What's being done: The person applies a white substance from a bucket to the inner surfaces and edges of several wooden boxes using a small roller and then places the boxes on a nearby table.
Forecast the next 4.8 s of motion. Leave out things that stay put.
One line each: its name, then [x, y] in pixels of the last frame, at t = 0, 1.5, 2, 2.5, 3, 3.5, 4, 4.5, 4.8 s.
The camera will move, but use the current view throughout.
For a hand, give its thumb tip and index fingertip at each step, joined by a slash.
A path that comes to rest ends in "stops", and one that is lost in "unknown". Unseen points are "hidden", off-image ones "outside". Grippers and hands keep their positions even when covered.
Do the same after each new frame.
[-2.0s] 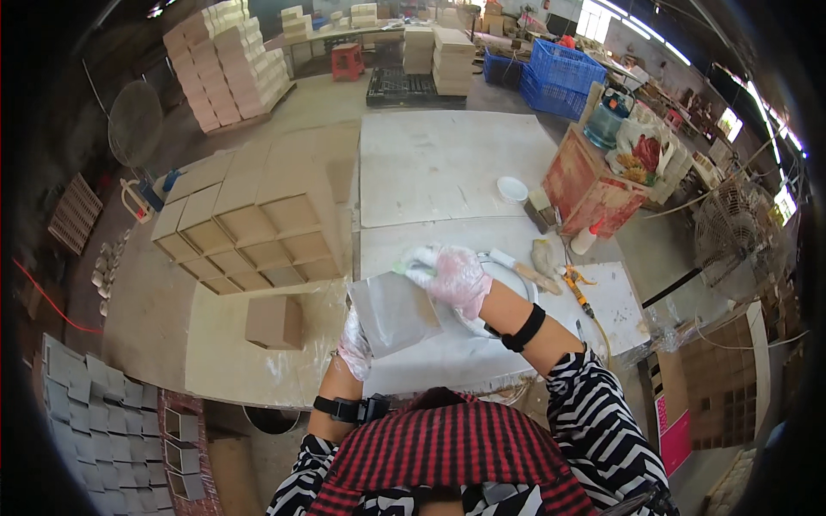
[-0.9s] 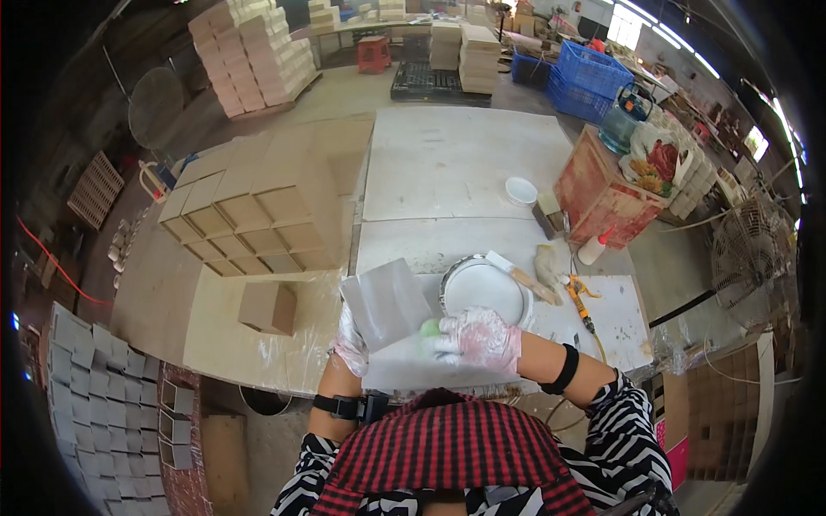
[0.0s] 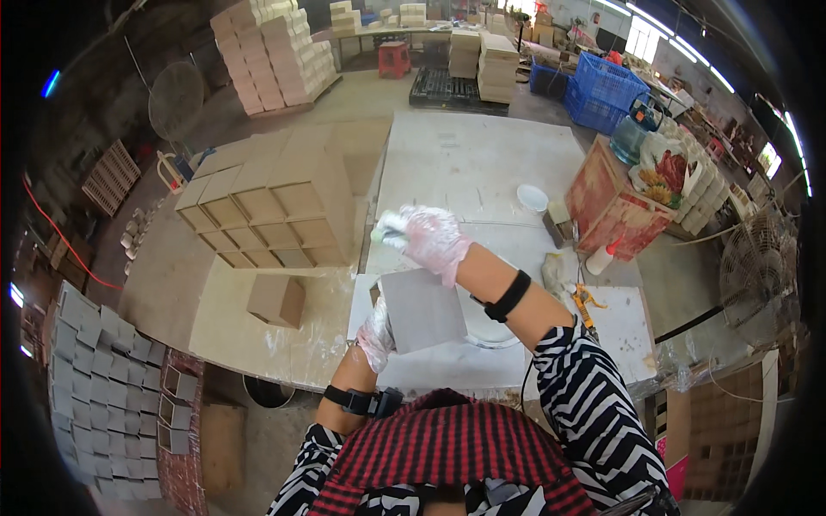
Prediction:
grey-white painted wooden box: hidden [414, 310] [383, 291] [378, 283] [388, 307] [363, 285] [318, 309] [252, 358] [214, 378]
green cloth: [379, 235] [436, 251] [398, 255] [407, 249] [366, 275] [442, 276] [415, 297] [337, 336] [282, 352]
right hand: [391, 254]/[384, 240] [437, 252]/[436, 241] [404, 265]/[401, 251] [402, 252]/[401, 238] [382, 297]/[369, 285] [449, 259]/[442, 249] [419, 283]/[412, 272] [340, 317]/[332, 310] [278, 338]/[276, 331]

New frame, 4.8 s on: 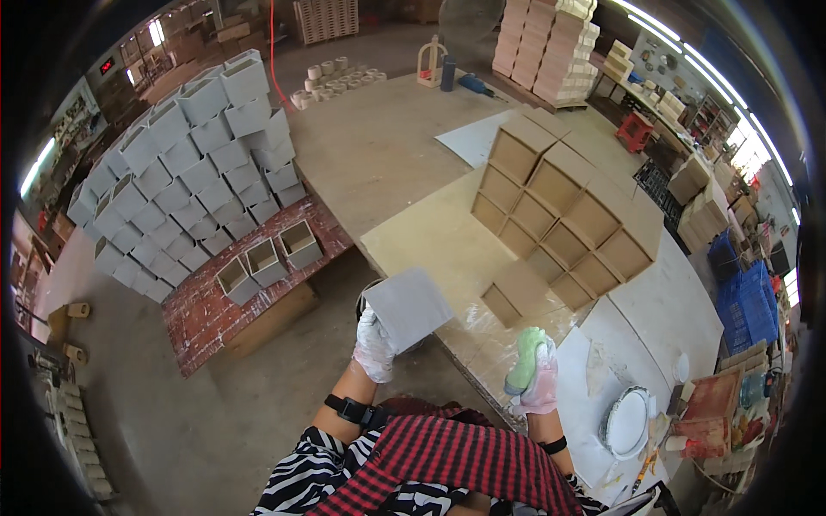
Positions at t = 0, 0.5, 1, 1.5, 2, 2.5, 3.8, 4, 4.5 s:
grey-white painted wooden box: [407, 310] [402, 323] [442, 321] [458, 324] [460, 307] [394, 313] [212, 291] stops
green cloth: [524, 359] [436, 323] [455, 270] [456, 270] [516, 274] [455, 295] [397, 319] [403, 331] [478, 397]
left hand: [372, 299]/[394, 291] [368, 301]/[396, 299] [411, 286]/[443, 287] [430, 285]/[462, 288] [464, 328]/[469, 302] [415, 338]/[406, 304] [202, 290]/[213, 293] [204, 318]/[210, 318] [356, 369]/[360, 366]
right hand: [536, 348]/[532, 336] [447, 337]/[439, 323] [459, 294]/[449, 283] [460, 296]/[456, 278] [526, 257]/[514, 244] [470, 274]/[455, 275] [400, 302]/[400, 301] [405, 317]/[403, 312] [469, 392]/[475, 370]

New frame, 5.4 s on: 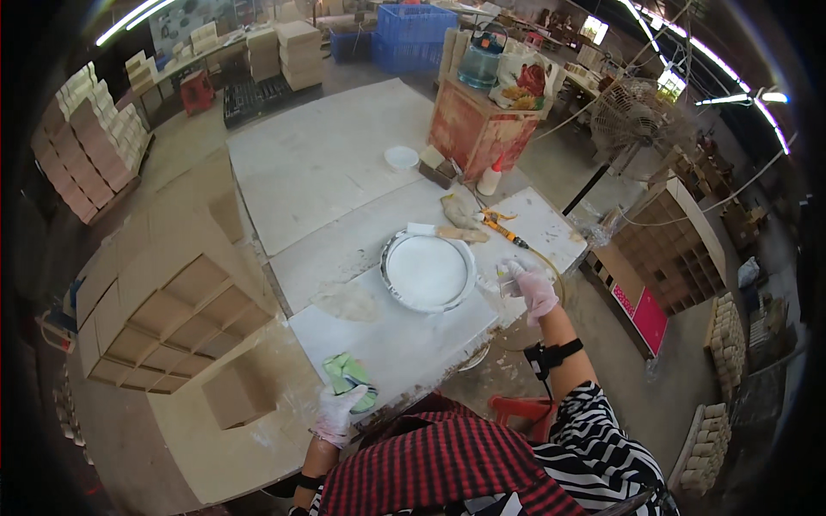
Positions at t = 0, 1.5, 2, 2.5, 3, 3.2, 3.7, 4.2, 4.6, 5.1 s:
small white plastic bowl: [401, 157] [396, 170] [407, 173] [427, 210] [432, 220] [431, 215] [412, 169] [393, 168] [398, 162] [399, 161]
left hand: [363, 388]/[358, 368] [367, 373]/[355, 372] [363, 362]/[348, 359] [361, 373]/[346, 368] [362, 381]/[347, 377] [362, 382]/[348, 378] [363, 381]/[351, 379] [371, 374]/[355, 374] [363, 381]/[353, 382] [355, 384]/[345, 384]
right hand: [508, 263]/[501, 268] [410, 181]/[405, 183] [424, 181]/[421, 186] [446, 216]/[441, 221] [452, 225]/[448, 223] [450, 220]/[445, 222] [425, 183]/[420, 185] [402, 186]/[398, 187] [409, 176]/[404, 178] [449, 248]/[450, 238]

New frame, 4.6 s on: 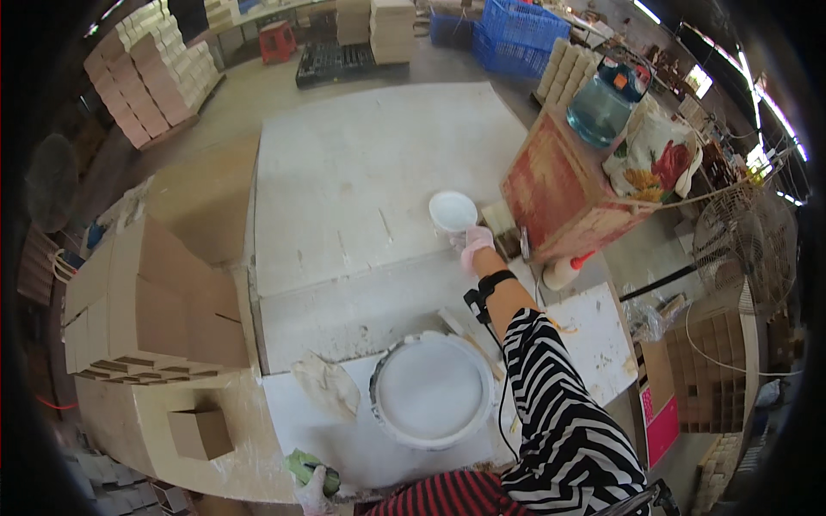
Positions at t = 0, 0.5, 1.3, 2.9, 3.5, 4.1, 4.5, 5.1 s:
green cloth: [311, 471] [305, 471] [293, 470] [270, 478] [273, 473] stops
wooden-handled paint brush: [467, 338] [467, 338] [474, 381] [473, 415] [431, 417] [473, 395] [427, 428] [459, 393]
left hand: [322, 469]/[313, 463] [313, 468]/[306, 460] [305, 470]/[296, 457] [283, 480]/[275, 470] [285, 477]/[276, 463] stops
right hand: [465, 226]/[458, 227] [479, 348]/[486, 332] [500, 389]/[494, 374] [482, 396]/[485, 387] [439, 412]/[442, 392] [479, 393]/[483, 377] [437, 423]/[438, 404] [456, 392]/[460, 373]

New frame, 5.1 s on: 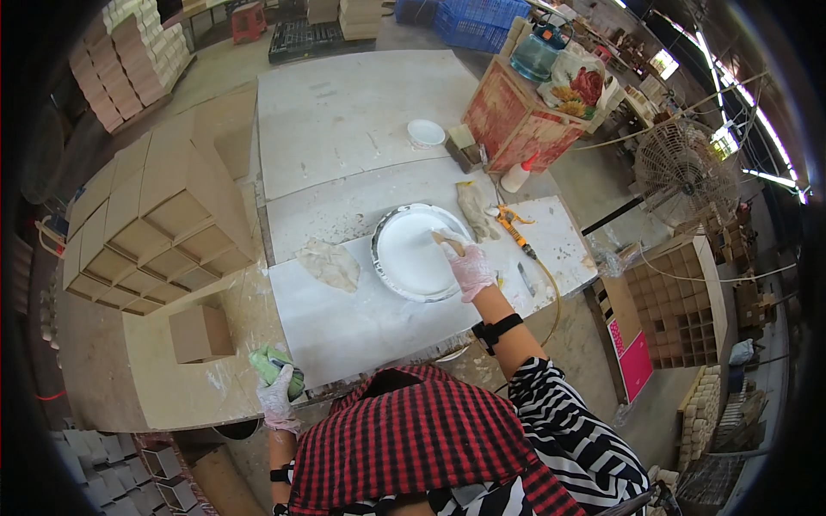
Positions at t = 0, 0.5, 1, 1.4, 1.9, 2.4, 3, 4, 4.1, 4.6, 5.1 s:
wooden-handled paint brush: [445, 239] [453, 271] [421, 259] [456, 255] [430, 272] [438, 243] [459, 254] [453, 249] [448, 242] [430, 278] [447, 237]
right hand: [442, 247]/[443, 236] [458, 269]/[456, 261] [426, 266]/[424, 254] [458, 256]/[459, 249] [439, 272]/[437, 265] [432, 251]/[431, 238] [461, 258]/[462, 251] [455, 254]/[455, 246] [444, 250]/[444, 238] [440, 280]/[437, 271] [440, 244]/[441, 233]

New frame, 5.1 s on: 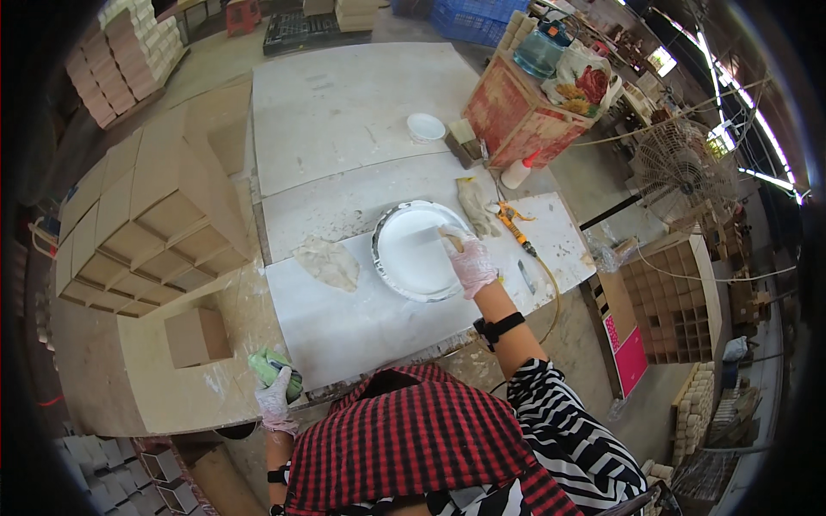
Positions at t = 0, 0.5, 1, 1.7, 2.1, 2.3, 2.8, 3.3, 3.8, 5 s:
green cloth: [274, 369] [272, 371] [271, 362] [278, 346] [282, 342] [278, 351] [277, 366] [274, 376] [275, 371] [274, 366]
wooden-handled paint brush: [449, 235] [424, 278] [439, 254] [446, 278] [442, 241] [415, 258] [461, 262] [420, 254] [463, 257] [435, 254]
left hand: [286, 371]/[279, 362] [281, 368]/[278, 363] [282, 358]/[277, 353] [290, 346]/[285, 338] [294, 346]/[290, 338] [291, 351]/[285, 343] [289, 362]/[281, 354] [286, 373]/[279, 365] [288, 369]/[280, 360] [288, 364]/[280, 357]
right hand: [442, 242]/[443, 231] [423, 284]/[418, 272] [433, 260]/[435, 241] [442, 282]/[438, 268] [438, 247]/[435, 234] [413, 263]/[408, 250] [458, 267]/[456, 256] [417, 259]/[412, 247] [465, 260]/[466, 252] [436, 258]/[435, 248]

